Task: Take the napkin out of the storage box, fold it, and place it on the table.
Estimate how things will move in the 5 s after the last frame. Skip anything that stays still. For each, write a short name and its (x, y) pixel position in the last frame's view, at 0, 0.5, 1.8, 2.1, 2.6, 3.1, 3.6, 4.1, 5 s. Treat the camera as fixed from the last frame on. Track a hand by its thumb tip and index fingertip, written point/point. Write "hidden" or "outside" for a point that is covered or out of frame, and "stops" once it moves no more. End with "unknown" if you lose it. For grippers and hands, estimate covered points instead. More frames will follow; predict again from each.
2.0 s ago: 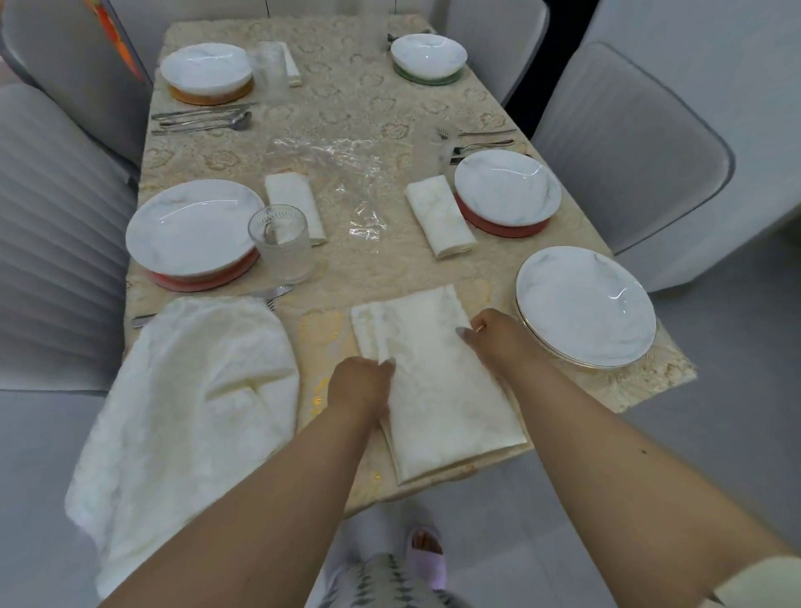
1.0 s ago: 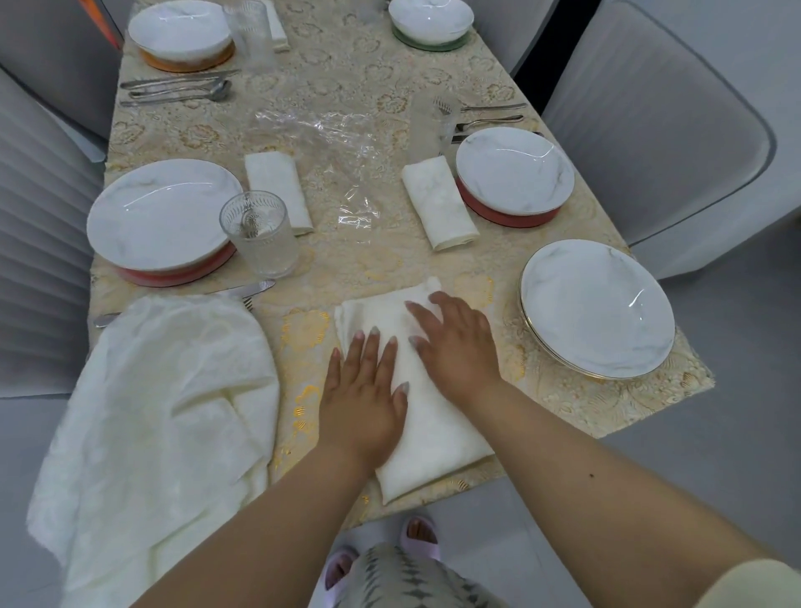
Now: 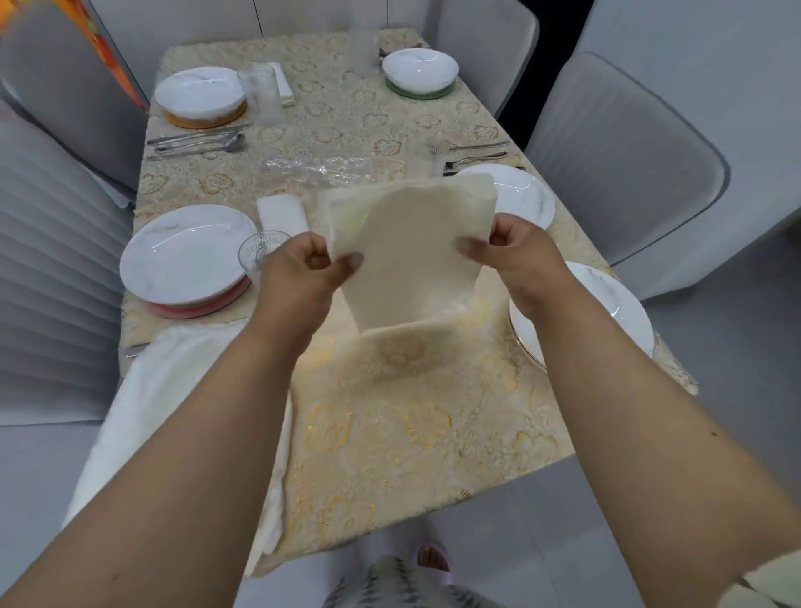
white cloth napkin: (409, 251) (415, 385) (411, 379) (413, 383) (408, 356) (414, 355) (406, 358) (423, 346) (788, 264)
left hand: (358, 259)/(342, 263) (368, 408)/(354, 427) (421, 443)/(414, 404) (384, 442)/(396, 383) (365, 340)/(351, 349) (422, 380)/(406, 346) (388, 346)/(381, 325) (413, 340)/(396, 320) (790, 184)/(788, 174)
right hand: (452, 247)/(466, 251) (461, 397)/(484, 408) (422, 431)/(426, 389) (465, 425)/(453, 395) (451, 340)/(465, 345) (442, 340)/(457, 320) (429, 351)/(428, 316) (417, 337)/(437, 336) outside

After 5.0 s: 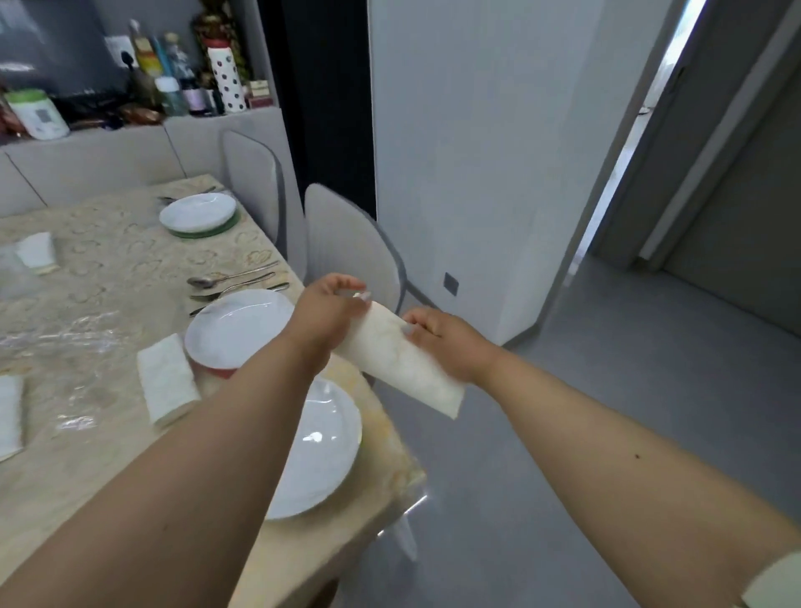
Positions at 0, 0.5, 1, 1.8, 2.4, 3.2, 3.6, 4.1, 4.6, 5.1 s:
white cloth napkin: (394, 357) (438, 239) (391, 195) (270, 152) (155, 173) (143, 253) (147, 258) (144, 260) (141, 260) (140, 253)
left hand: (370, 293)/(365, 287) (445, 230)/(442, 231) (404, 172)/(398, 167) (283, 154)/(269, 144) (174, 166)/(156, 167) (152, 247)/(135, 246) (150, 246)/(134, 255) (148, 250)/(132, 257) (155, 245)/(131, 251) (152, 235)/(129, 240)
right hand: (403, 325)/(403, 339) (463, 211)/(458, 223) (395, 140)/(393, 149) (285, 121)/(294, 121) (175, 138)/(174, 136) (151, 205)/(154, 217) (151, 208)/(150, 221) (151, 224)/(139, 234) (148, 230)/(138, 241) (148, 223)/(137, 234)

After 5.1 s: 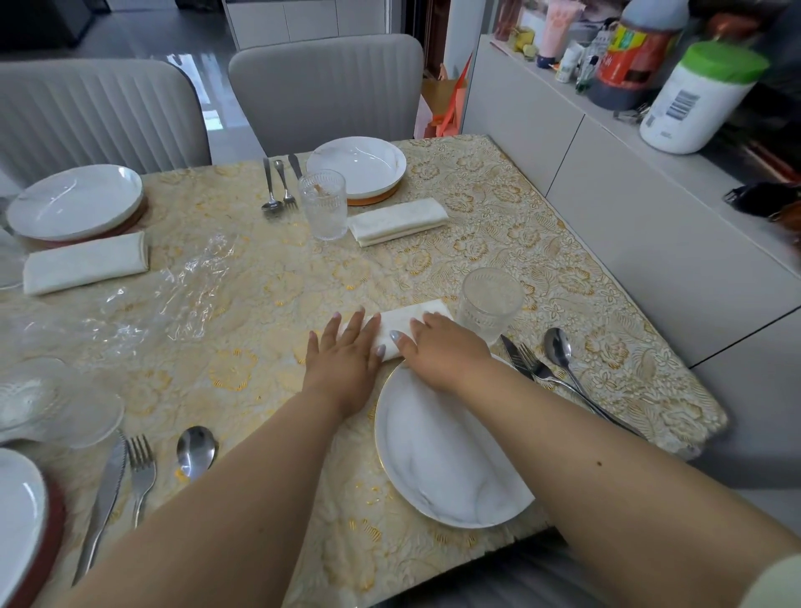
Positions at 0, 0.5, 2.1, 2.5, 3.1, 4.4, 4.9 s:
white marbled plate: (451, 446) (451, 446) (473, 438) (475, 440) (474, 441) (495, 437) (495, 437)
steel table knife: (514, 355) (514, 355) (514, 355) (514, 355) (514, 355) (570, 408) (580, 403)
steel fork: (563, 387) (563, 387) (563, 387) (563, 387) (563, 387) (563, 387) (578, 404)
steel spoon: (571, 371) (571, 371) (571, 371) (571, 371) (571, 371) (579, 393) (580, 384)
left hand: (378, 343)/(374, 310) (348, 336)/(328, 307) unknown
right hand: (396, 332)/(413, 317) (453, 298)/(454, 321) (524, 367)/(520, 382) (534, 377)/(529, 384) (537, 383)/(531, 387) (551, 393)/(569, 396) (564, 393)/(571, 401)

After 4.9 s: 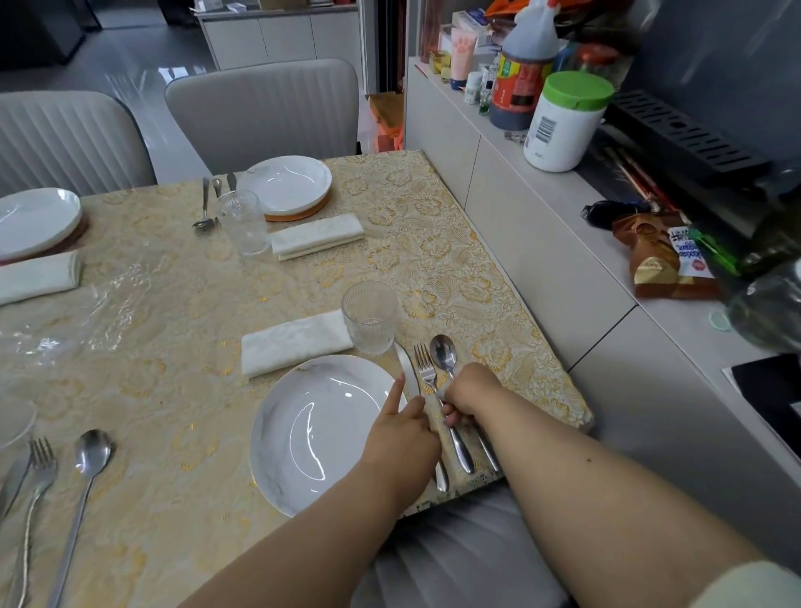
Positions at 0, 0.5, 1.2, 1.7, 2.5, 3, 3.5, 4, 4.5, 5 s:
steel fork: (442, 405) (441, 403) (441, 403) (424, 398) stops
steel spoon: (458, 386) (461, 395) (462, 394) (448, 372) stops
left hand: (398, 481)/(409, 471) (451, 430)/(446, 391) (434, 466)/(432, 432) (313, 330)/(316, 306) (261, 357)/(249, 378) (263, 354)/(253, 381) (225, 332)/(214, 370) (116, 423)/(109, 439) outside outside
right hand: (445, 395)/(448, 402) (457, 391)/(483, 385) (484, 381)/(476, 383) (372, 336)/(389, 276) (366, 331)/(375, 275) (366, 332)/(377, 273) (350, 250)/(366, 215) (198, 339)/(195, 338) (32, 460)/(45, 470) outside

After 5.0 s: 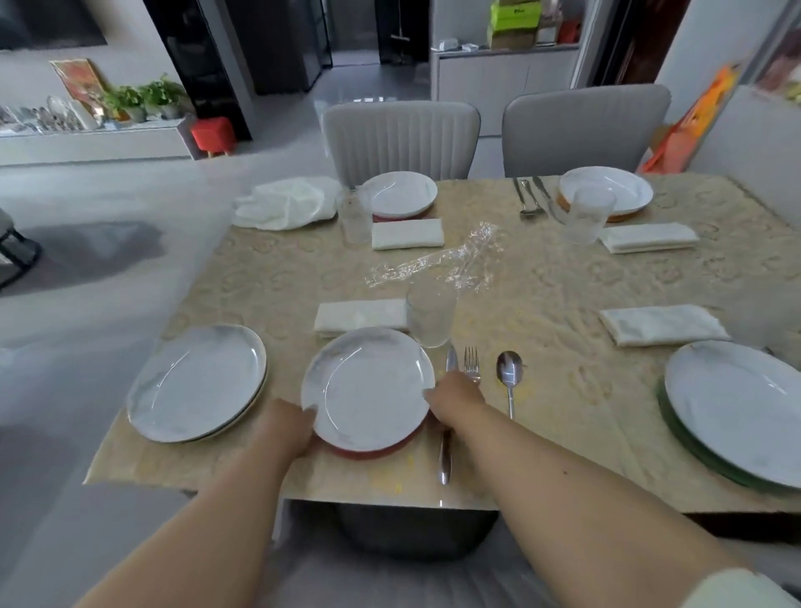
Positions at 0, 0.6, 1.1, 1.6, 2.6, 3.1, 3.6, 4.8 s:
white marbled plate: (368, 389) (367, 388) (372, 402) stops
steel table knife: (448, 420) (448, 420) (448, 420) (448, 420) (446, 408) (450, 413) (451, 406) (451, 404)
steel fork: (472, 370) (472, 370) (472, 370) (472, 370) (472, 370) (472, 370) (477, 410) (481, 403)
steel spoon: (509, 380) (509, 380) (509, 380) (509, 380) (509, 380) (509, 380) (509, 380) (510, 404)
left hand: (309, 406)/(304, 423) (316, 411)/(315, 415) (309, 418)/(305, 421) (314, 411)/(309, 416) (320, 371)/(312, 368) (361, 368)/(363, 369) (450, 471)/(467, 448) (473, 456)/(489, 414)
right hand: (428, 394)/(432, 399) (424, 387)/(428, 390) (436, 407)/(441, 398) (439, 414)/(440, 404) (455, 413)/(460, 418) (460, 428)/(464, 431) (486, 426)/(490, 427) (517, 419)/(523, 419)

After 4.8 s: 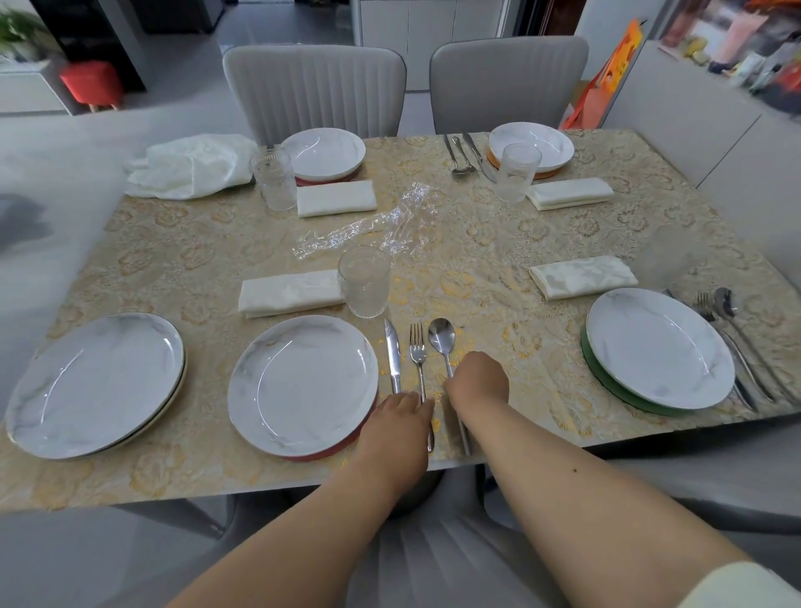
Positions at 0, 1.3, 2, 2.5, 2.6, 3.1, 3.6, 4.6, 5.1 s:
white folded cloth napkin: (290, 292) (290, 292) (290, 292) (290, 292) (290, 292) (290, 290) (283, 300) (259, 300) (233, 307)
steel spoon: (449, 370) (452, 347) stops
left hand: (418, 424)/(431, 381) (329, 244)/(340, 285) (328, 246)/(343, 287) (241, 281)/(254, 302) (236, 293)/(239, 316) (262, 296)/(255, 321) (252, 307)/(240, 322) (237, 291)/(226, 293) (198, 318)/(201, 332)
right hand: (458, 381)/(463, 382) (357, 289)/(383, 263) (357, 289)/(387, 263) (345, 218)/(348, 236) (315, 234)/(321, 264) (281, 281)/(298, 288) (306, 303)/(304, 318) (272, 269)/(274, 302) (243, 277)/(249, 320)

